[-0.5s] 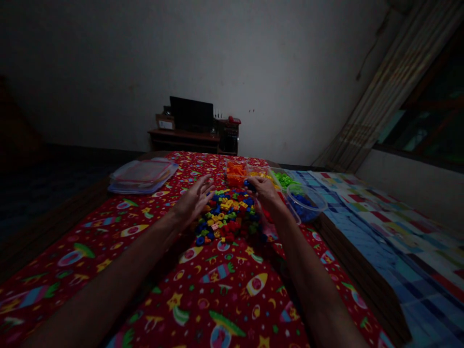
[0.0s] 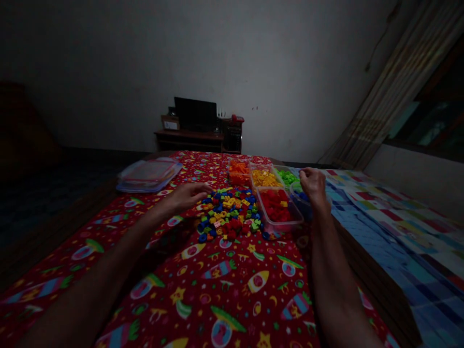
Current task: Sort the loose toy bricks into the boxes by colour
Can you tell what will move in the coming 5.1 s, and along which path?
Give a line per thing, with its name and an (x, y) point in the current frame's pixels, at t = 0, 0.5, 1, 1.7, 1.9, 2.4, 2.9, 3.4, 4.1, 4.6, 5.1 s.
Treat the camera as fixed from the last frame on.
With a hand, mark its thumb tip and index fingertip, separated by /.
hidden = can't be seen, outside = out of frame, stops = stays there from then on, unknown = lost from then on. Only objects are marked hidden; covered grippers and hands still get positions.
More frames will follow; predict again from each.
handful of blue bricks: hidden hidden hidden hidden hidden hidden hidden hidden (214, 196) (221, 196) (228, 195)
left hand: (210, 196)/(212, 194) (201, 229)/(209, 220) (198, 222)/(201, 221) unknown
right hand: (301, 173)/(297, 173) (228, 208)/(221, 209) (220, 212)/(217, 213) (225, 198)/(218, 198) (223, 196)/(220, 196) (221, 195)/(217, 193) (210, 205)/(209, 204) (211, 189)/(211, 189) (213, 196)/(208, 195) (230, 190)/(225, 192) (222, 198)/(221, 195)

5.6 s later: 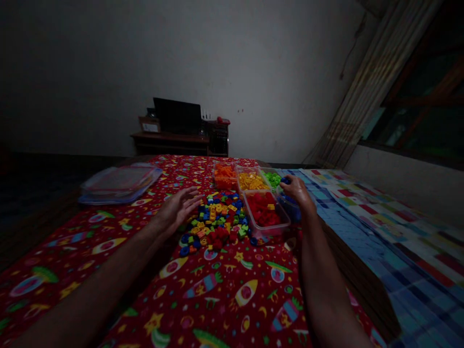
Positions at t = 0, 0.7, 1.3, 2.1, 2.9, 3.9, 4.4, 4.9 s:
pile of mixed-colour toy bricks: (218, 221) (223, 221) (220, 217) (202, 224) (211, 224) stops
handful of red bricks: hidden hidden hidden hidden (184, 202) (190, 201) (194, 209) (231, 208)
left hand: (190, 191)/(196, 190) (212, 216)/(216, 207) (217, 227)/(222, 217) (192, 210)/(192, 207) (183, 197)/(183, 199) (192, 200)/(189, 211) (191, 192)/(201, 198) (195, 189)/(205, 191)
right hand: (281, 183)/(279, 180) (287, 169)/(283, 171) (236, 199)/(233, 201) (223, 225)/(221, 217) (238, 207)/(237, 210) (218, 208)/(214, 207) (211, 210)/(205, 209) unknown

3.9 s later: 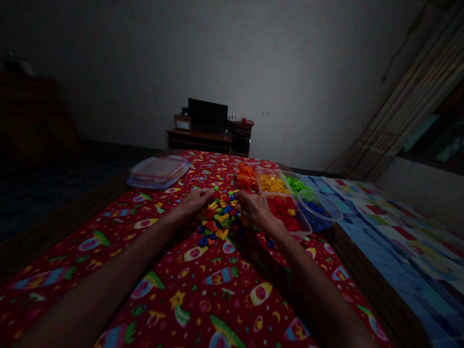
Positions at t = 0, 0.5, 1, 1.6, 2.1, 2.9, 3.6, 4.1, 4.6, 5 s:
handful of red bricks: (215, 194) (218, 202) (252, 206) (292, 211) hidden hidden hidden hidden hidden hidden
small yellow brick: (291, 212) (291, 212) hidden hidden (296, 188) hidden hidden hidden hidden hidden
handful of yellow bricks: hidden hidden hidden hidden hidden hidden hidden (232, 202) (255, 188) hidden
left hand: (217, 194)/(213, 204) (217, 186)/(225, 192) (222, 183)/(229, 187) (229, 194)/(230, 195) (222, 189)/(223, 190) (227, 207)/(228, 205) (225, 205)/(229, 195) (223, 206)/(229, 199) stops

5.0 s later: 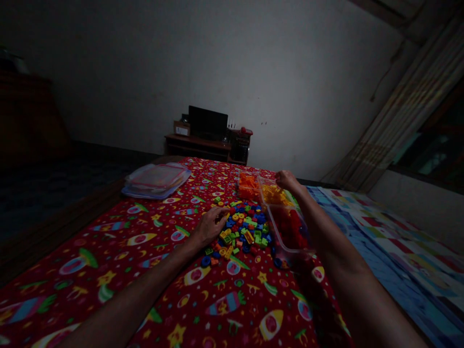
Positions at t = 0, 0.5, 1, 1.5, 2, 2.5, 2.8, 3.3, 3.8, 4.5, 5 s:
pile of mixed-colour toy bricks: (239, 230) (231, 228) (236, 246) (236, 254) stops
handful of red bricks: hidden hidden hidden hidden hidden hidden hidden (235, 217) (234, 213) (266, 199) hidden
left hand: (226, 217)/(231, 212) (215, 200)/(217, 195) (233, 210)/(237, 209) (225, 222)/(229, 220) (228, 219)/(228, 217) (222, 207)/(219, 214) (223, 210)/(223, 215) (230, 217)/(229, 222) (229, 213)/(228, 219) (229, 220)/(226, 223) (227, 221)/(225, 223)
right hand: (278, 181)/(273, 179) (228, 204)/(228, 205) (245, 221)/(231, 213) (252, 221)/(241, 213) (239, 221)/(234, 214) unknown

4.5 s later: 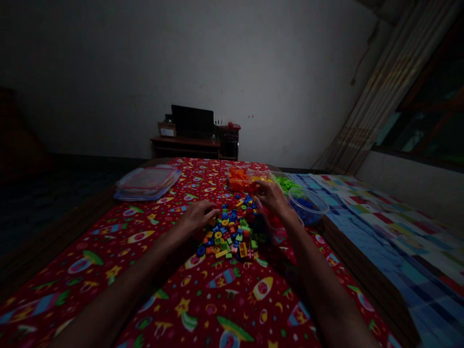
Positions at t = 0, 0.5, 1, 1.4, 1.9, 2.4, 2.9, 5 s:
left hand: (220, 210)/(218, 214) (219, 212)/(218, 214) (214, 215)/(218, 211) (212, 214)/(216, 209) (203, 206)/(206, 206) (205, 205)/(206, 204) (196, 203)/(205, 205) (198, 205)/(207, 208)
right hand: (255, 194)/(250, 187) (264, 192)/(259, 192) (231, 208)/(226, 209) (231, 209)/(228, 206) (243, 200)/(237, 198) (275, 194)/(269, 190) (242, 206)/(239, 202) (227, 205)/(226, 207)

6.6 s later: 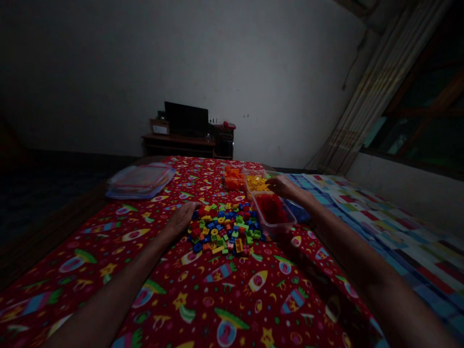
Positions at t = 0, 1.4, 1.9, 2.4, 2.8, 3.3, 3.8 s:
right hand: (268, 188)/(265, 189) (216, 237)/(220, 217) (222, 214)/(224, 207) (245, 220)/(237, 215) (246, 215)/(238, 210) (249, 208)/(239, 206) unknown

